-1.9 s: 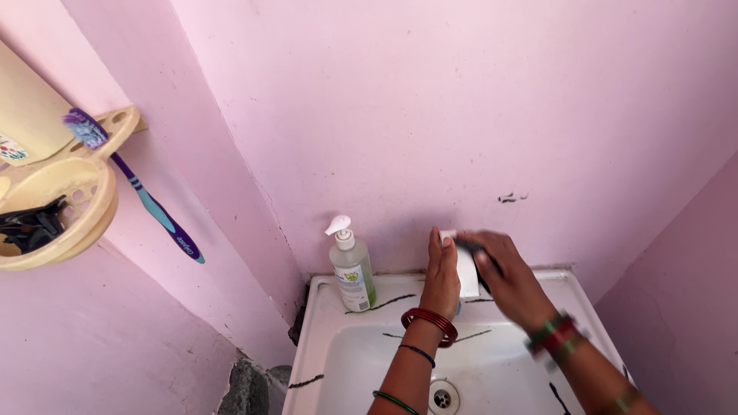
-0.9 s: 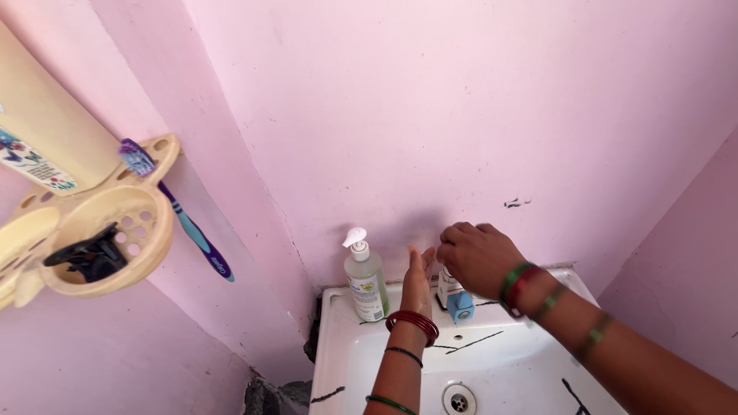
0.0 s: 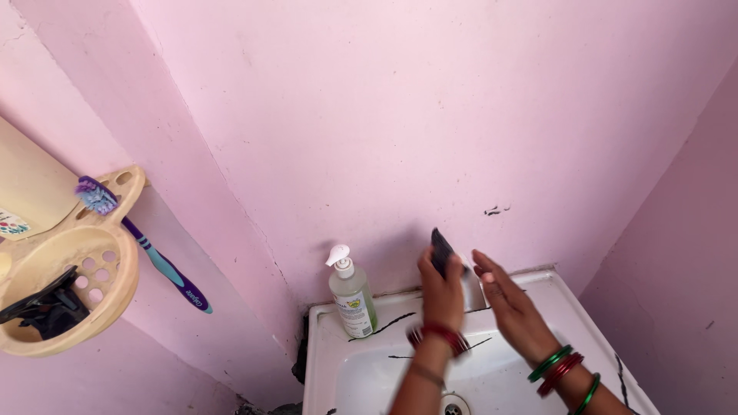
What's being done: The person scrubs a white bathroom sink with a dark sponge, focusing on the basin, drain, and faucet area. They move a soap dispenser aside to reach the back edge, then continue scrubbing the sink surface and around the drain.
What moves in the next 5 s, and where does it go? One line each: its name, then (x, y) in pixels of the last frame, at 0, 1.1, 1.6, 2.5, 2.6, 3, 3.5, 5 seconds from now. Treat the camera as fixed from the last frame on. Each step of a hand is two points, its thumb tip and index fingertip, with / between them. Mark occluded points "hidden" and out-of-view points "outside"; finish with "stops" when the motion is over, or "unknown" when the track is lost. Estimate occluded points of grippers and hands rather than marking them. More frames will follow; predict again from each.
dark scrub sponge: (442, 252) (436, 278) (428, 277) (437, 313) (430, 304) (431, 312) (436, 297) (443, 346)
white curved swivel faucet: (470, 286) (452, 281) stops
left hand: (455, 255)/(432, 245) (427, 265)/(425, 263) (440, 282)/(420, 269) (438, 317)/(427, 305) (434, 309)/(423, 295) (438, 318)/(427, 306) (438, 304)/(445, 292) (428, 331)/(421, 328)
right hand: (486, 276)/(474, 252) (465, 274)/(453, 248) (468, 274)/(453, 250) (462, 273)/(449, 249) (462, 274)/(448, 248) (462, 271)/(447, 246) (471, 274)/(456, 255) (457, 338)/(448, 345)

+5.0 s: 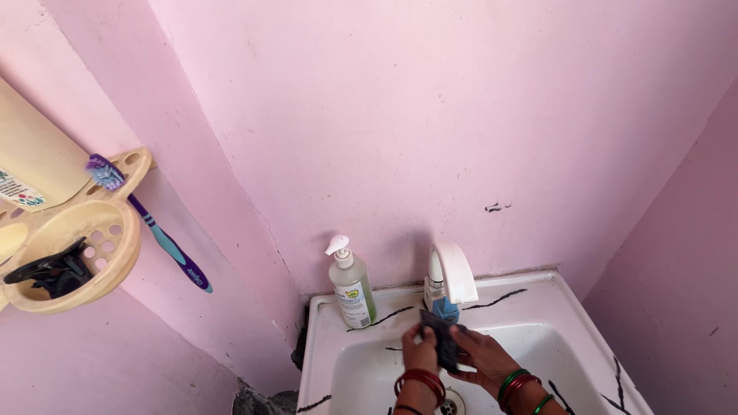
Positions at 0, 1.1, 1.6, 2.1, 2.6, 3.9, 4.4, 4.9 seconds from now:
dark scrub sponge: (442, 340) (489, 323) (489, 319) (470, 321) (471, 315) (476, 287) (491, 287) (496, 288)
white curved swivel faucet: (454, 273) (454, 273) (453, 275) (436, 276) (438, 275) (439, 272) (437, 270) (435, 262)
left hand: (428, 325)/(421, 322) (460, 302)/(412, 282) (463, 308)/(423, 273) (453, 311)/(436, 278) (448, 324)/(429, 278) (445, 318)/(426, 284) (445, 318)/(428, 286) (439, 309)/(425, 292)
right hand: (455, 332)/(447, 339) (468, 336)/(463, 309) (467, 331)/(472, 304) (457, 340)/(450, 308) (460, 330)/(450, 309) (477, 279)/(476, 274) (491, 285)/(493, 275) (497, 300)/(502, 288)

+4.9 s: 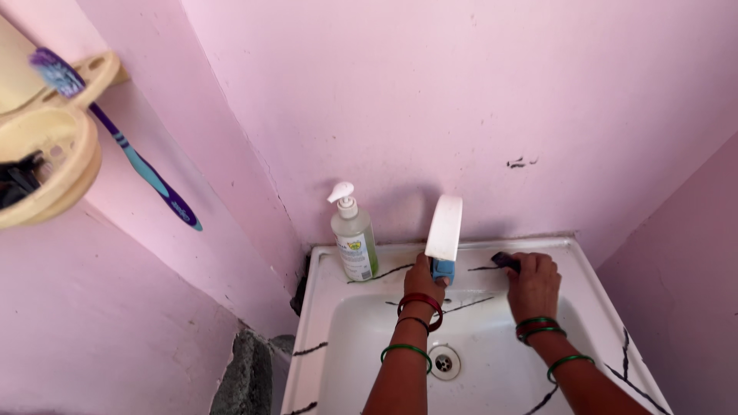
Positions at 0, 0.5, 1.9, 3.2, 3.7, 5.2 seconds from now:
dark scrub sponge: (507, 262) (483, 277) (408, 273) (384, 260) (390, 267) (404, 271)
clear pump soap dispenser: (354, 240) (354, 240) (342, 233) (546, 192) (515, 232) (508, 241)
left hand: (444, 279)/(431, 261) (445, 280)/(430, 261) (382, 257)/(328, 239) (572, 231)/(523, 195) (536, 271)/(499, 230) (403, 292)/(417, 263)
right hand: (507, 274)/(514, 261) (482, 297)/(480, 273) (400, 287)/(409, 264) (401, 259)/(403, 238) (389, 285)/(392, 264) (429, 268)/(447, 269)

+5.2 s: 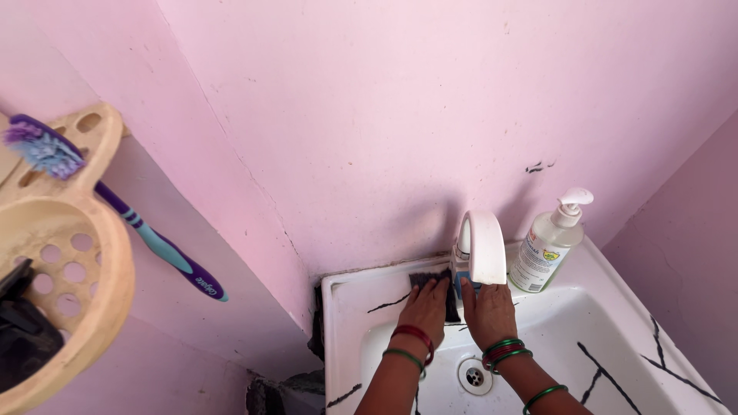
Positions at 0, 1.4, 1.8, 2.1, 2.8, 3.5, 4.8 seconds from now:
dark scrub sponge: (431, 288) (432, 280) (431, 277) (432, 285) (433, 276) (433, 274) (355, 288)
left hand: (434, 311)/(443, 277) (447, 307)/(442, 271) (444, 302)/(440, 264) (445, 312)/(442, 274) (450, 297)/(442, 262) (450, 295)/(443, 260) (378, 309)/(357, 275)
right hand: (462, 283)/(480, 282) (464, 286)/(481, 284) (464, 284)/(482, 280) (465, 282)/(482, 277) (466, 281)/(484, 278) (466, 281)/(484, 273) (468, 280)/(485, 267)

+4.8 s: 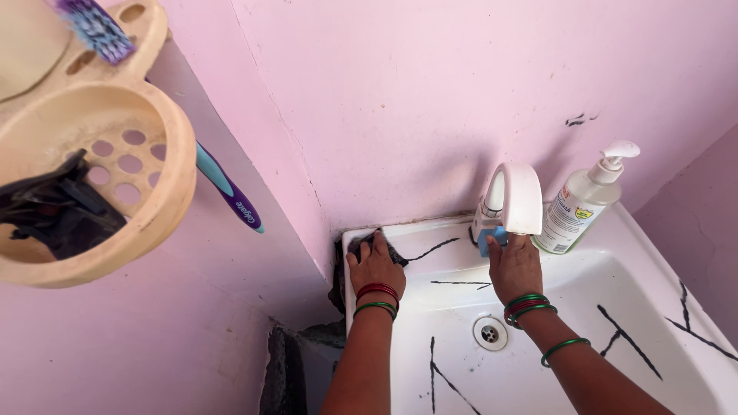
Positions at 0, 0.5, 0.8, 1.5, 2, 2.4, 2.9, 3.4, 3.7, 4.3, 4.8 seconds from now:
dark scrub sponge: (371, 247) (372, 252) (373, 261) (450, 236) (419, 241) (442, 230) (373, 243) (371, 256) (371, 239) (375, 235) (444, 223)
left hand: (394, 267)/(372, 234) (387, 264)/(355, 240) (387, 270)/(360, 251) (470, 262)/(466, 230) (371, 259)/(353, 240) (367, 263)/(349, 240) (357, 274)/(345, 239) (344, 253)/(346, 240) (340, 247)/(345, 236) stops
right hand: (488, 240)/(505, 227) (488, 242)/(505, 231) (487, 242)/(504, 234) (497, 267)/(506, 251) (405, 268)/(401, 242) (435, 248)/(432, 231) (370, 268)/(366, 247) (370, 281)/(359, 259) (360, 265)/(354, 242) (366, 263)/(355, 234) (436, 243)/(431, 222)

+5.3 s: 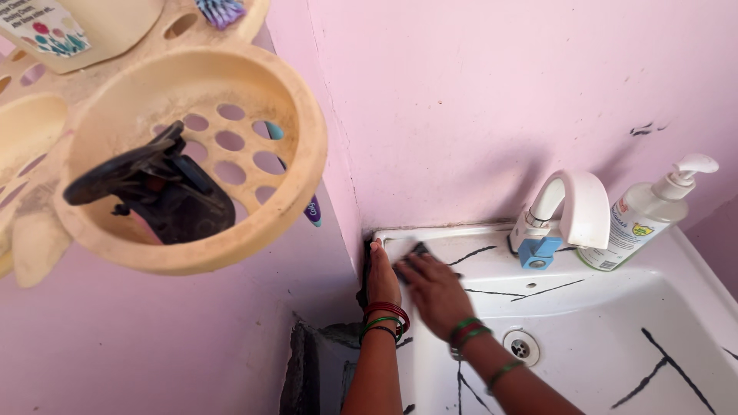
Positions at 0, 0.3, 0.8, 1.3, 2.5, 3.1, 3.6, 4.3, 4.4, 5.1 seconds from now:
dark scrub sponge: (419, 259) (461, 240) (412, 253) (414, 274) (489, 245) (489, 248) (493, 259) (459, 244) (422, 250) (413, 268)
right hand: (418, 284)/(407, 257) (442, 258)/(437, 233) (404, 282)/(394, 256) (405, 301)/(394, 272) (471, 261)/(472, 236) (469, 265)/(469, 240) (481, 280)/(483, 252) (440, 258)/(438, 239) (417, 274)/(413, 251) (400, 308)/(391, 275)

